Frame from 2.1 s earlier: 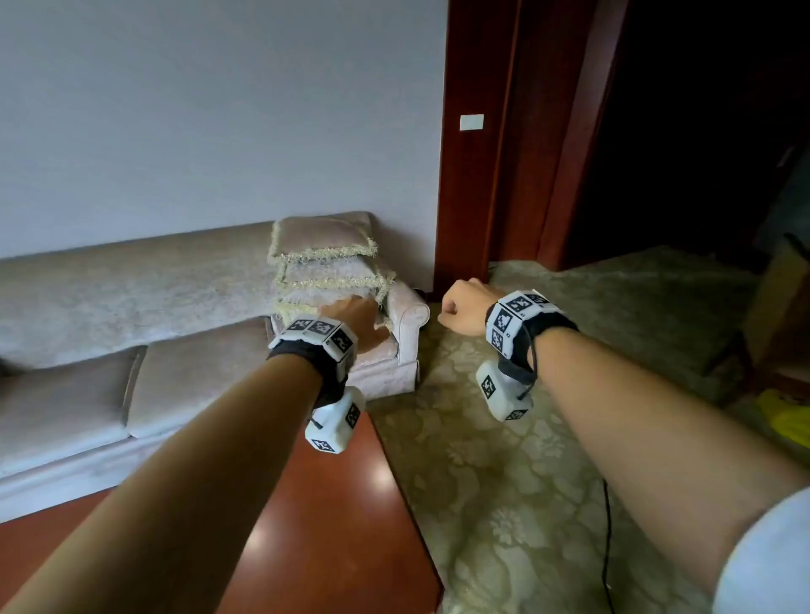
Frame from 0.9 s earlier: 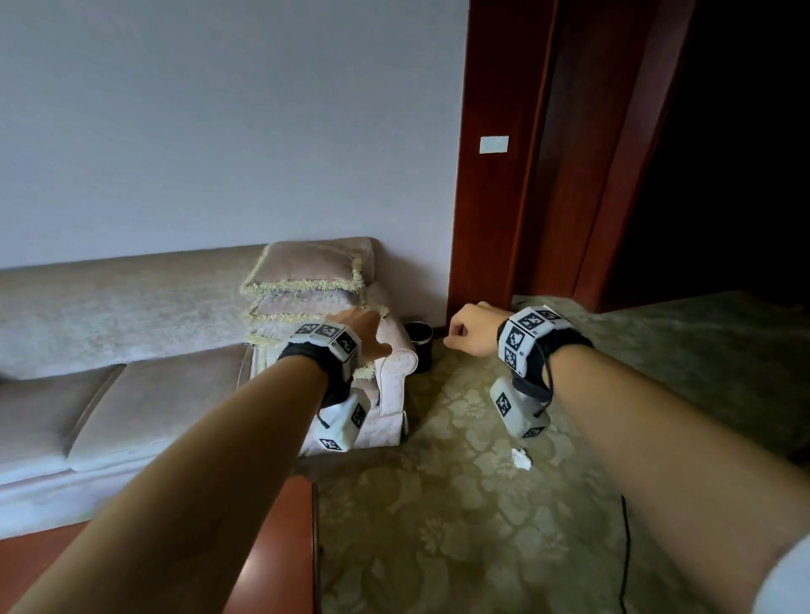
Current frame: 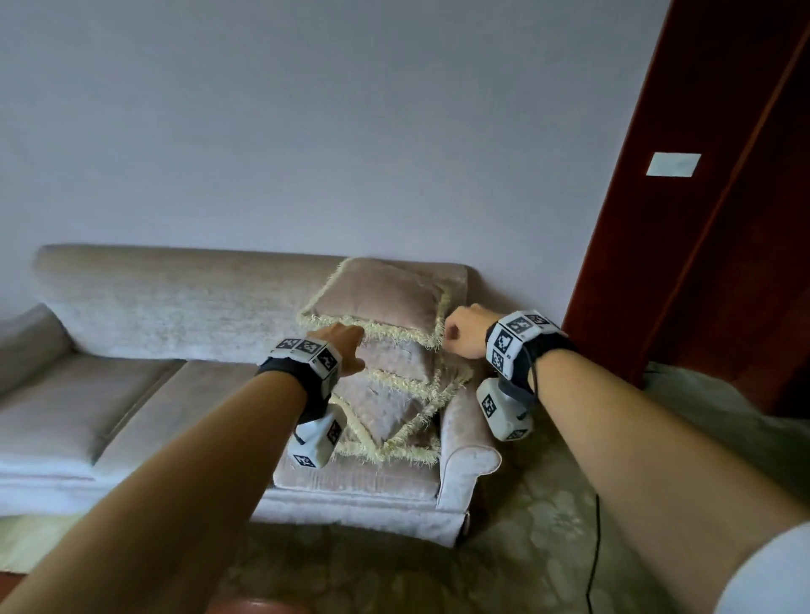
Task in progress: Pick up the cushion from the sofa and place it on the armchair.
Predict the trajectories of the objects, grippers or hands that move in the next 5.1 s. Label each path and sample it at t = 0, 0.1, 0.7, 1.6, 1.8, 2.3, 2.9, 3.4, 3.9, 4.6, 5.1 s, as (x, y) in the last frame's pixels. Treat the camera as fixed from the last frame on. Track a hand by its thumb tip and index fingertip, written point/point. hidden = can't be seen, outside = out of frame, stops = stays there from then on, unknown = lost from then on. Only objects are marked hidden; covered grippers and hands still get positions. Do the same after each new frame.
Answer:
mauve fringed cushion: (380, 299) (380, 299) (380, 299) (380, 299) (378, 292) (380, 297) (377, 269) (382, 253) (389, 268) (384, 277) (321, 242)
left hand: (362, 358)/(357, 342) (356, 339)/(354, 321) (364, 313)/(362, 290) (355, 329)/(364, 304) (358, 336)/(373, 309) (356, 329)/(368, 313) (359, 272)/(362, 263) (362, 199)/(356, 204) (373, 240)/(361, 224) (362, 251)/(350, 245) (279, 224)/(279, 217)
right hand: (445, 343)/(453, 349) (437, 312)/(435, 314) (413, 292)/(410, 290) (380, 329)/(379, 313) (379, 334)/(381, 317) (387, 322)/(384, 322) (393, 270)/(386, 262) (401, 202)/(393, 197) (400, 220)/(409, 220) (399, 249)/(415, 244) (344, 219)/(354, 214)

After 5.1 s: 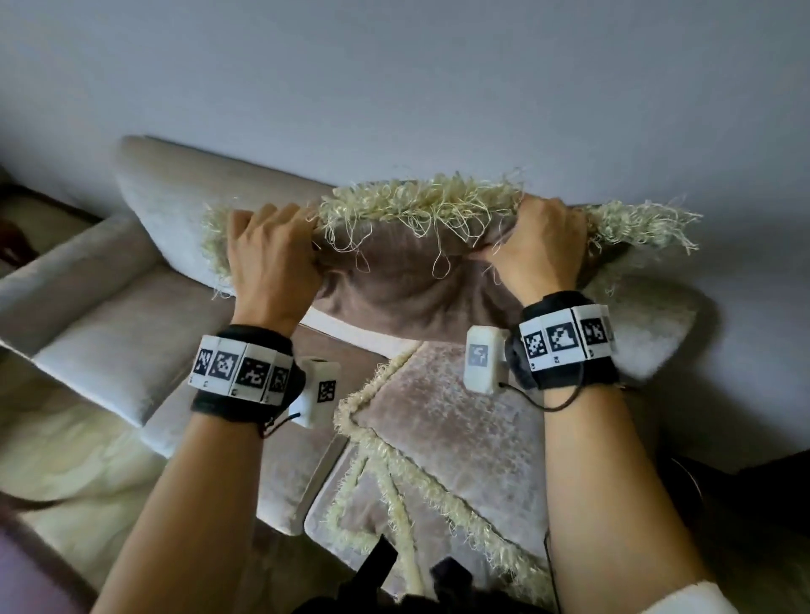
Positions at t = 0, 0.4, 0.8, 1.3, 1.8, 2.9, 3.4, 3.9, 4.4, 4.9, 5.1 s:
mauve fringed cushion: (415, 266) (135, 328) outside outside outside outside outside outside outside outside outside
left hand: (305, 260)/(305, 245) outside outside outside outside outside outside outside outside outside outside
right hand: (472, 249)/(501, 238) (197, 294)/(219, 270) outside outside outside outside outside outside outside outside outside

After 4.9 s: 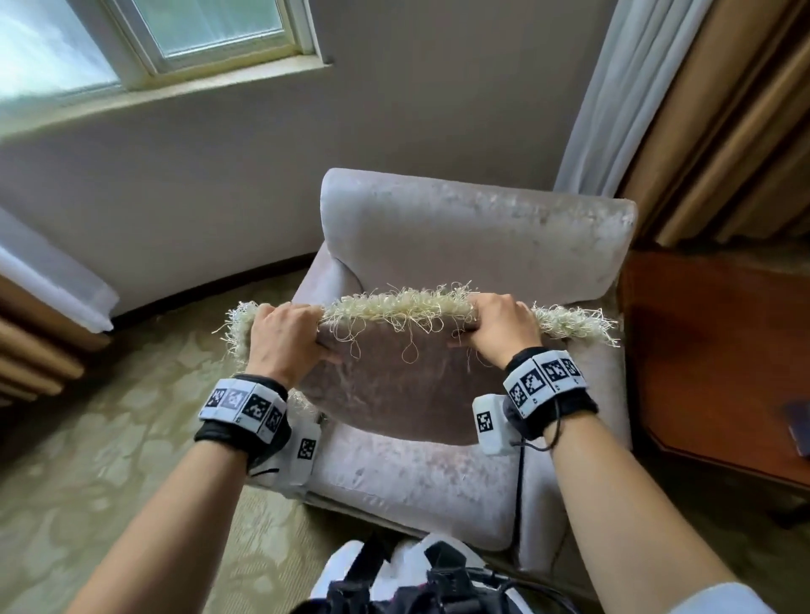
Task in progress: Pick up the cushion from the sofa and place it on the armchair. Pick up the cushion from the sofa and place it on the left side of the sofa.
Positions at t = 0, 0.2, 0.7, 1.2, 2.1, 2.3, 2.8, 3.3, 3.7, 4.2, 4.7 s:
mauve fringed cushion: (402, 365) (412, 340) (437, 330) (446, 304) (451, 309) (451, 309) (451, 309) (451, 309) (451, 309) (451, 309) hidden
left hand: (344, 362)/(314, 343) (357, 334)/(332, 316) (399, 313)/(380, 295) (405, 281)/(396, 248) (392, 324)/(380, 297) (425, 338)/(436, 308) (390, 339)/(390, 328) (416, 340)/(425, 311) (516, 358)/(524, 337) outside outside
right hand: (458, 335)/(464, 318) (484, 312)/(474, 292) (487, 305)/(487, 297) (481, 279)/(495, 260) (501, 329)/(527, 320) (439, 335)/(446, 313) (497, 339)/(510, 331) (536, 358)/(562, 359) (664, 418)/(688, 434) outside unknown

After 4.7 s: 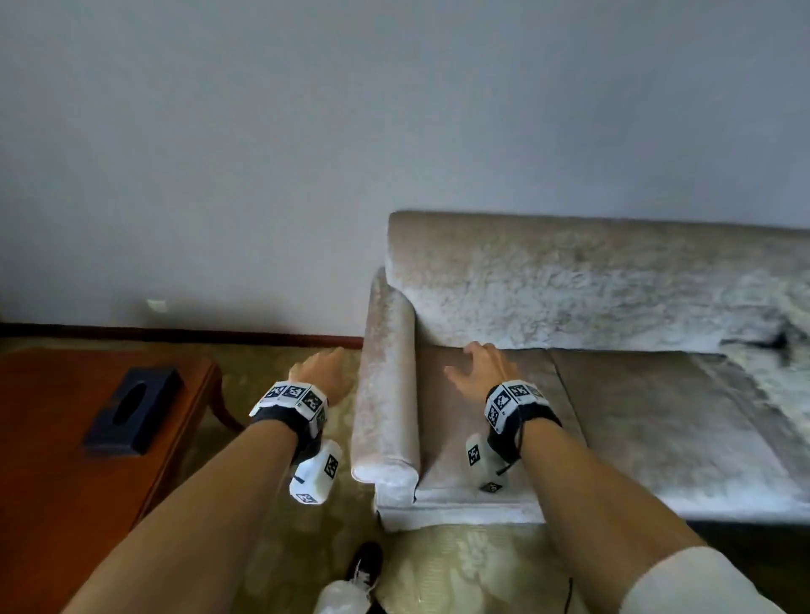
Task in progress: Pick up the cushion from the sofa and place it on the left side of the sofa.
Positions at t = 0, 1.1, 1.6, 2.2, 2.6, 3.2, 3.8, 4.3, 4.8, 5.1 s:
left hand: (349, 375)/(342, 361) (565, 344)/(556, 340) (705, 355)/(695, 352) outside outside outside outside outside outside outside
right hand: (446, 367)/(466, 353) (659, 431)/(676, 434) outside outside outside outside outside outside outside outside

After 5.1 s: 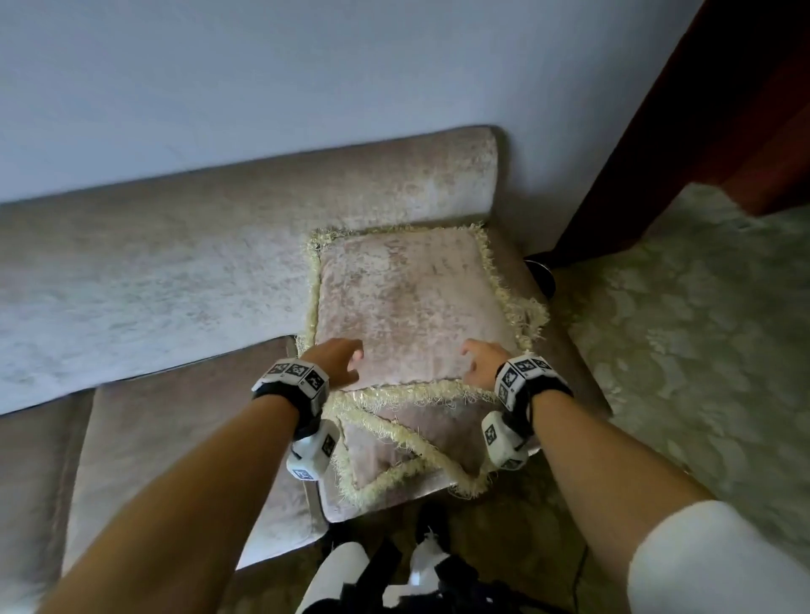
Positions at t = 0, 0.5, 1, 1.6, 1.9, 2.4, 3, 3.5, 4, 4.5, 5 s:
pale mottled fringed cushion: (408, 310) (409, 313) (414, 298) (414, 292) (409, 306) (393, 318) (400, 321) (386, 319) (222, 338) outside outside
left hand: (357, 371)/(361, 356) (382, 413)/(387, 375) (375, 349)/(394, 339) (350, 230)/(358, 237) (357, 247)/(353, 253) (349, 329)/(331, 281) (344, 337)/(327, 286) (320, 333)/(296, 306) (131, 392)/(72, 337) outside outside
right hand: (466, 375)/(464, 355) (454, 393)/(446, 380) (467, 340)/(459, 325) (484, 224)/(467, 212) (451, 238)/(448, 232) (418, 312)/(425, 262) (435, 282)/(427, 259) (426, 295)/(421, 286) (189, 256)/(187, 270) outside outside

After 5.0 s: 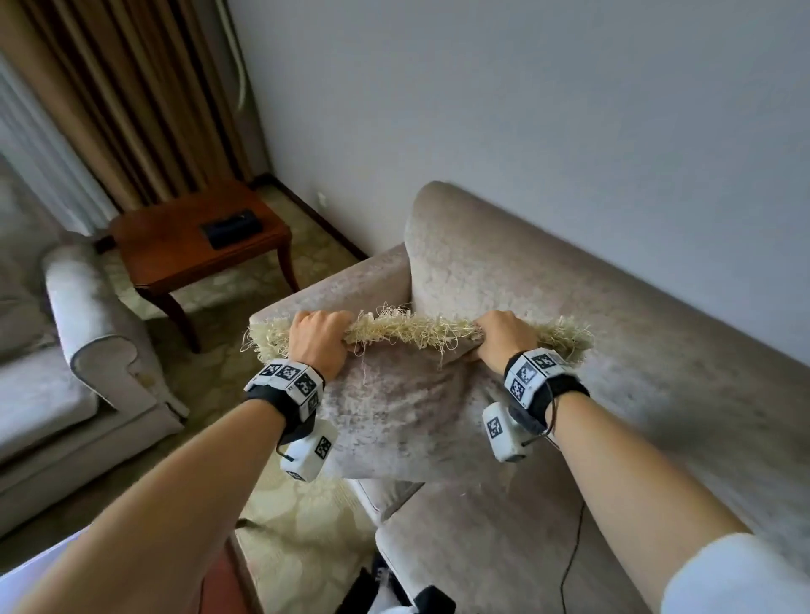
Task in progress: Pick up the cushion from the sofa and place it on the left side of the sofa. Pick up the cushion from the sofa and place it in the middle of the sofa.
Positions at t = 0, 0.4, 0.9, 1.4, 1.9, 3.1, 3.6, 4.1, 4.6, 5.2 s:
pale mottled fringed cushion: (408, 395) (349, 294) (388, 275) (422, 274) (440, 278) (442, 286) (433, 280) stops
left hand: (329, 347)/(347, 341) (284, 260)/(297, 258) (360, 229)/(369, 232) (402, 238)/(409, 242) (422, 255)/(442, 237) (395, 290)/(410, 290) (385, 283)/(390, 281) (414, 283)/(423, 278) (512, 358)/(523, 353) (567, 472)/(585, 475)
right hand: (483, 351)/(479, 350) (412, 274)/(404, 270) (447, 276)/(443, 267) (465, 280)/(468, 275) (480, 283)/(494, 272) (425, 310)/(437, 305) (453, 322)/(467, 330) (487, 339)/(509, 337) (592, 461)/(623, 455) outside

